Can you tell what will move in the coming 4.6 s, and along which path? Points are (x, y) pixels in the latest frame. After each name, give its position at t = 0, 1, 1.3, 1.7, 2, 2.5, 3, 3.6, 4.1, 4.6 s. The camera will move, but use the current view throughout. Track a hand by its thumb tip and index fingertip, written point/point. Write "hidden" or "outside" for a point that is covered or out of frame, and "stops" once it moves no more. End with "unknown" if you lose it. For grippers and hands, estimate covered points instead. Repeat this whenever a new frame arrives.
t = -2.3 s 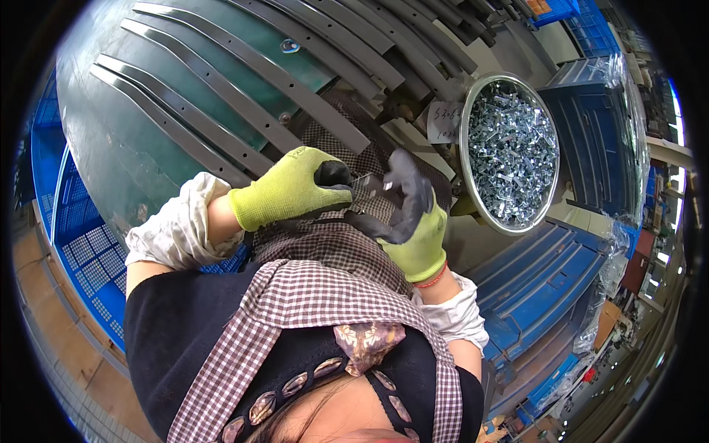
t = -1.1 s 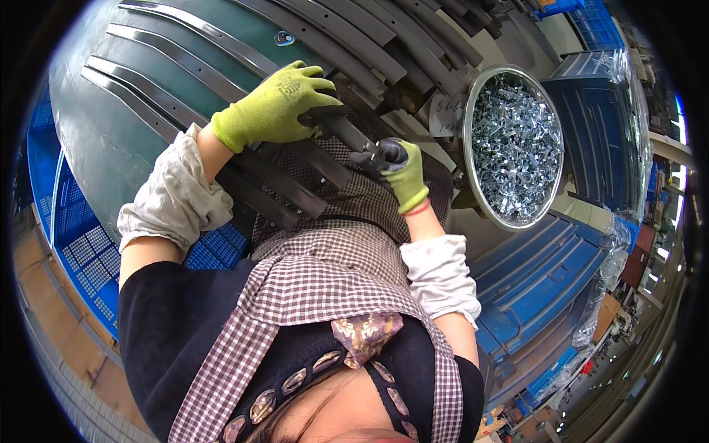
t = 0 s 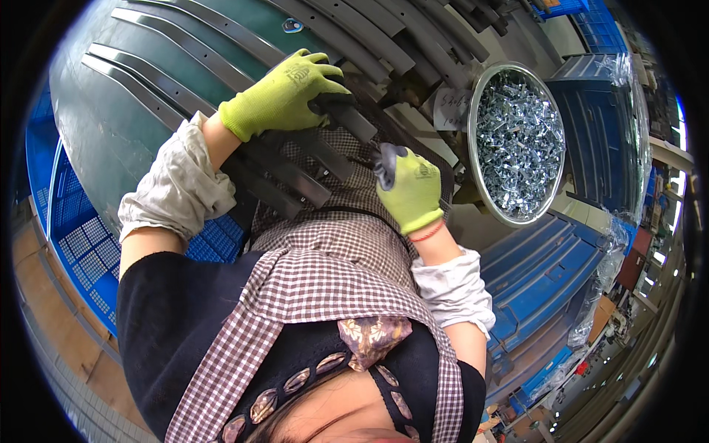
long curved dark metal bar: (261, 51) (178, 85) (181, 92) stops
long curved dark metal bar: (321, 28) (321, 28) (298, 7) (265, 20) (277, 40) (277, 40) (264, 34) (262, 57) stops
long curved dark metal bar: (224, 71) (164, 97) (164, 104) stops
long curved dark metal bar: (188, 100) (148, 111) stops
long curved dark metal bar: (168, 115) (132, 125) stops
thin metal rod tool: (371, 162) hidden hidden (545, 166) (494, 162) (452, 152) (403, 143) (389, 151) (390, 153) (386, 161)
small silver metal clip: hidden hidden hidden hidden hidden (355, 173) (397, 149) (380, 151) (379, 148) hidden
left hand: (317, 118)/(345, 94) (225, 97)/(224, 74) (289, 52)/(317, 18) (294, 87)/(323, 58) (346, 176)/(378, 157) (339, 212)/(357, 198) (304, 100)/(335, 70) (305, 117)/(335, 94) stops
right hand: (385, 165)/(386, 161) (506, 157)/(514, 159) (516, 163)/(518, 164) (532, 168)/(527, 160) (478, 182)/(467, 169) (355, 215)/(373, 172) (368, 180)/(393, 164) (357, 176)/(384, 153) (368, 159)/(395, 154) (391, 176)/(393, 175)

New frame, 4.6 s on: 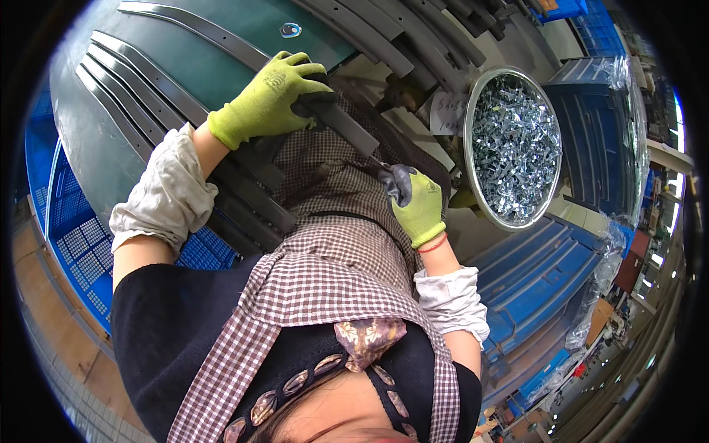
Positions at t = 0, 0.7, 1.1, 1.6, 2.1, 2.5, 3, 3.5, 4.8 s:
long curved dark metal bar: (256, 61) (215, 84) (210, 93) stops
long curved dark metal bar: (347, 23) (347, 23) (323, 6) (258, 28) (267, 36) (275, 44) (275, 44) (275, 44) (273, 53)
thin metal rod tool: (382, 164) hidden hidden hidden (536, 166) (526, 163) (435, 154) hidden hidden
small silver metal clip: hidden hidden hidden hidden hidden hidden hidden (358, 172) (374, 145)
left hand: (305, 121)/(330, 94) (275, 146)/(303, 111) (317, 29)/(344, 4) (276, 74)/(302, 45) (266, 88)/(302, 47) (330, 133)/(356, 102) (369, 216)/(370, 183) (348, 174)/(331, 178) (313, 129)/(340, 98)
right hand: (386, 179)/(389, 178) (469, 172)/(481, 164) (505, 163)/(509, 163) (505, 176)/(510, 171) (513, 167)/(514, 159) (509, 167)/(509, 163) (402, 198)/(399, 184) (345, 224)/(368, 163) (364, 173)/(376, 145)

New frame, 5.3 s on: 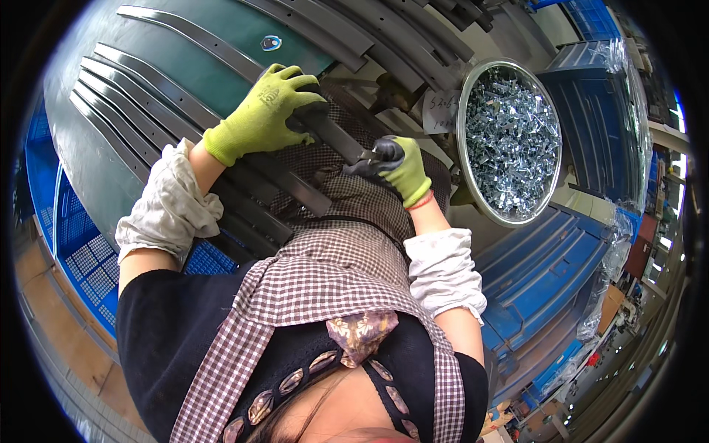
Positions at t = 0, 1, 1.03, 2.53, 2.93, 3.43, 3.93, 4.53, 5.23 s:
long curved dark metal bar: (250, 70) (245, 76) (245, 76) (178, 84) (163, 109) stops
long curved dark metal bar: hidden hidden hidden (273, 12) (273, 12) (244, 23) (217, 55) (231, 66) (237, 68)
long curved dark metal bar: hidden hidden hidden hidden hidden (275, 13) (283, 26) stops
thin metal rod tool: (377, 155) (377, 171) (378, 171) hidden hidden hidden hidden hidden hidden
small silver metal clip: hidden hidden hidden hidden hidden hidden hidden (350, 180) (358, 152)
left hand: (301, 138)/(323, 104) (307, 136)/(327, 103) (307, 136)/(326, 104) (226, 80)/(226, 64) (242, 63)/(242, 40) (275, 82)/(293, 46) (280, 136)/(299, 91) (318, 216)/(340, 197) (285, 136)/(320, 105)
right hand: (361, 162)/(373, 157) (386, 188)/(385, 183) (387, 188)/(385, 183) (503, 149)/(525, 137) (512, 152)/(516, 147) (519, 154)/(525, 151) (494, 155)/(502, 147) (335, 227)/(355, 170) (339, 180)/(364, 155)

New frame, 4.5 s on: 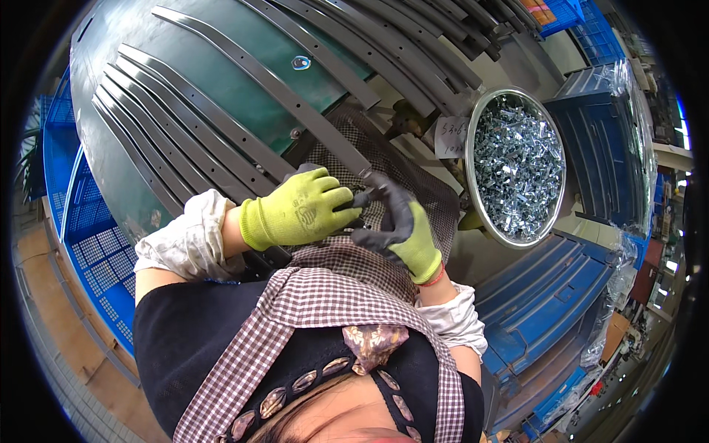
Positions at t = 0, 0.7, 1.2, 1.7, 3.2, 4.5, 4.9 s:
long curved dark metal bar: (266, 80) (269, 83) (267, 84) (267, 84) (235, 94) stops
long curved dark metal bar: (316, 49) (316, 49) (316, 49) (316, 49) (316, 49) (291, 57) (290, 56)
small silver metal clip: (367, 194) (374, 171) (376, 154) hidden hidden hidden hidden
left hand: (334, 227)/(356, 209) (308, 151)/(341, 125) (317, 150)/(343, 125) (318, 151)/(343, 128) (305, 113)/(331, 86) (319, 120)/(345, 95) (320, 129)/(353, 96)
right hand: (350, 236)/(371, 185) (355, 195)/(379, 174) (357, 183)/(390, 156) (359, 188)/(373, 146) (498, 166)/(515, 161) (530, 176)/(526, 173) (527, 180)/(525, 175)

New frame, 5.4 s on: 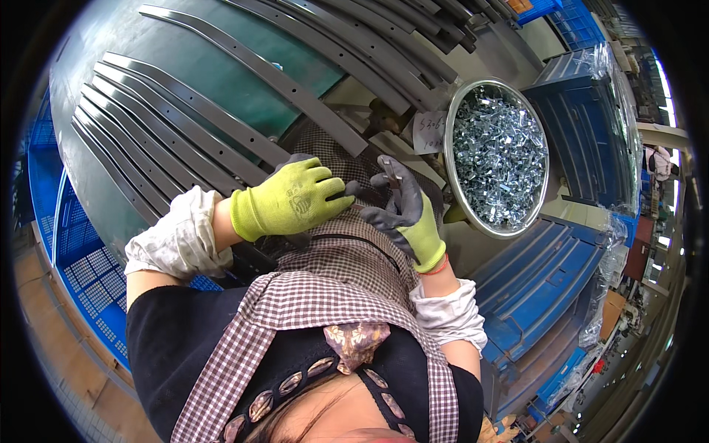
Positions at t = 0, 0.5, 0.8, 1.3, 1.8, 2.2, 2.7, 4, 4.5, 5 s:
long curved dark metal bar: (264, 70) (263, 68) (266, 71) (262, 71) (261, 71) (259, 72) (258, 73) (174, 127) stops
long curved dark metal bar: (338, 55) (338, 55) (338, 55) (338, 55) (338, 55) (338, 55) (338, 55) (338, 55) (285, 48) (271, 70)
small silver metal clip: (392, 179) (369, 172) (373, 150) hidden hidden hidden hidden hidden hidden hidden
left hand: (329, 208)/(346, 198) (302, 137)/(335, 108) (307, 135)/(335, 113) (307, 130)/(333, 108) (309, 132)/(333, 108) (310, 132)/(334, 109) (307, 132)/(329, 110) (245, 89)/(248, 69) (307, 94)/(329, 74) (294, 126)/(315, 88)
right hand: (372, 205)/(371, 179) (358, 180)/(374, 160) (362, 167)/(368, 149) (386, 179)/(388, 168) (379, 174)/(379, 169) (383, 178)/(382, 174) (376, 178)/(373, 162) (505, 162)/(512, 156) (501, 173)/(501, 169) (510, 172)/(511, 165)

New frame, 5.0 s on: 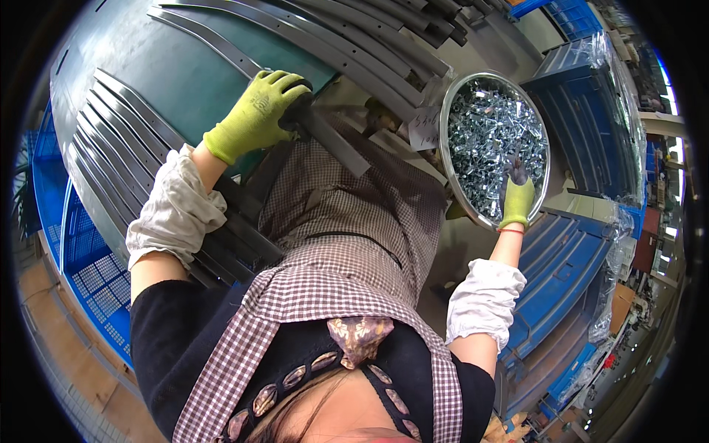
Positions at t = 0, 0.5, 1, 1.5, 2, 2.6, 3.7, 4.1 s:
long curved dark metal bar: (259, 75) (268, 75) (275, 80) (275, 80) (274, 83) (273, 83) (268, 82) (235, 103)
small silver metal clip: hidden hidden (370, 217) (374, 177) (374, 175) hidden hidden hidden
left hand: (288, 129)/(307, 91) (301, 119)/(313, 77) (340, 216)/(370, 197) (334, 185)/(363, 164) (312, 141)/(341, 112) (311, 140)/(338, 114) (314, 142)/(337, 115) (290, 167)/(313, 137)
right hand: (510, 165)/(510, 158) (511, 163)/(510, 153) (374, 219)/(372, 168) (364, 202)/(378, 183) (376, 183)/(382, 161) (375, 169)/(381, 163) (379, 184)/(383, 178) (430, 170)/(442, 161)

